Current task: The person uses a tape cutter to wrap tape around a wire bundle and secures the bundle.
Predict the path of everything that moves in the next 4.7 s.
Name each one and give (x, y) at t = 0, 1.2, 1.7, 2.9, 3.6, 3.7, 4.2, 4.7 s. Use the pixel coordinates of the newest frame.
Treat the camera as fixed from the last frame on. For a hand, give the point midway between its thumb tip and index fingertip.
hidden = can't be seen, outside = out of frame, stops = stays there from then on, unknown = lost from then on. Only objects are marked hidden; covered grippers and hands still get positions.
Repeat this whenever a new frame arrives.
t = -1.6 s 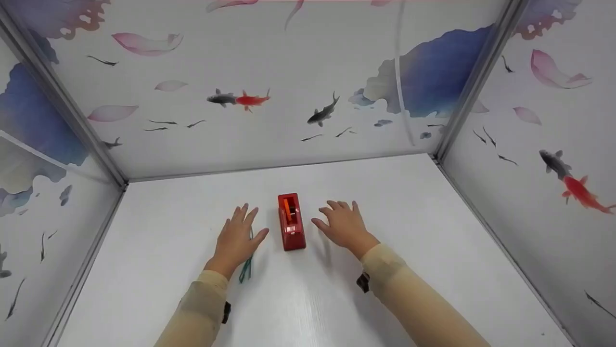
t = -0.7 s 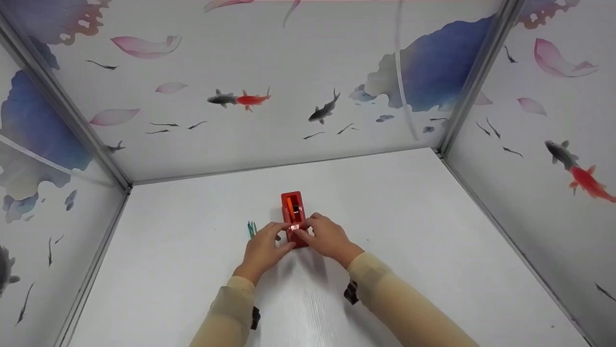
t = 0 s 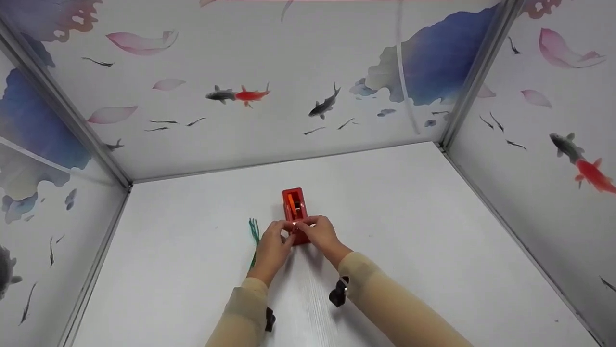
left hand: (300, 231) (299, 231) (299, 231) (299, 232) (260, 242) (262, 247) (263, 254) (261, 257)
right hand: (304, 224) (303, 223) (304, 233) (307, 248) stops

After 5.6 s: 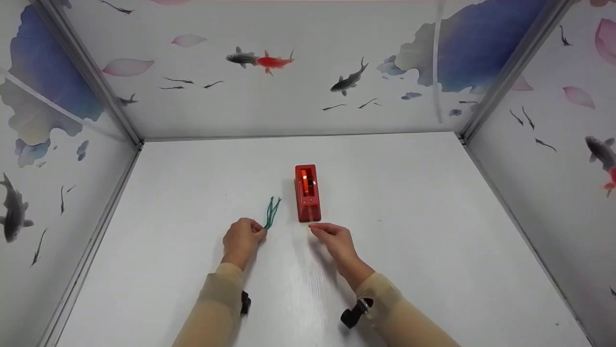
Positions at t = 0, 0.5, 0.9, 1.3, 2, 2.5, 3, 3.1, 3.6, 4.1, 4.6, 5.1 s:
green wire bundle: (267, 226) (262, 225) (260, 225) (259, 220) (277, 244) (303, 227) (313, 219) stops
left hand: (268, 233) (265, 231) (264, 231) (264, 225) (279, 245) (305, 231) (311, 223) (313, 221) (314, 219) stops
right hand: (316, 228) (317, 228) (316, 228) (316, 227) (317, 221) (317, 222) (318, 225) (319, 225) (320, 225) (324, 229) (333, 210) (323, 211)

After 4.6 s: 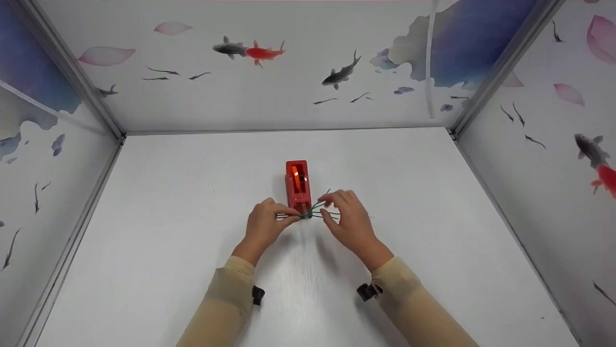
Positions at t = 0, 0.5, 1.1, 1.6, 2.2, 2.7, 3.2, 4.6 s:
left hand: (305, 216) (306, 214) (305, 212) (304, 212) (303, 212) (299, 210) (302, 211) (300, 205)
right hand: (325, 208) (315, 209) (315, 209) (313, 211) stops

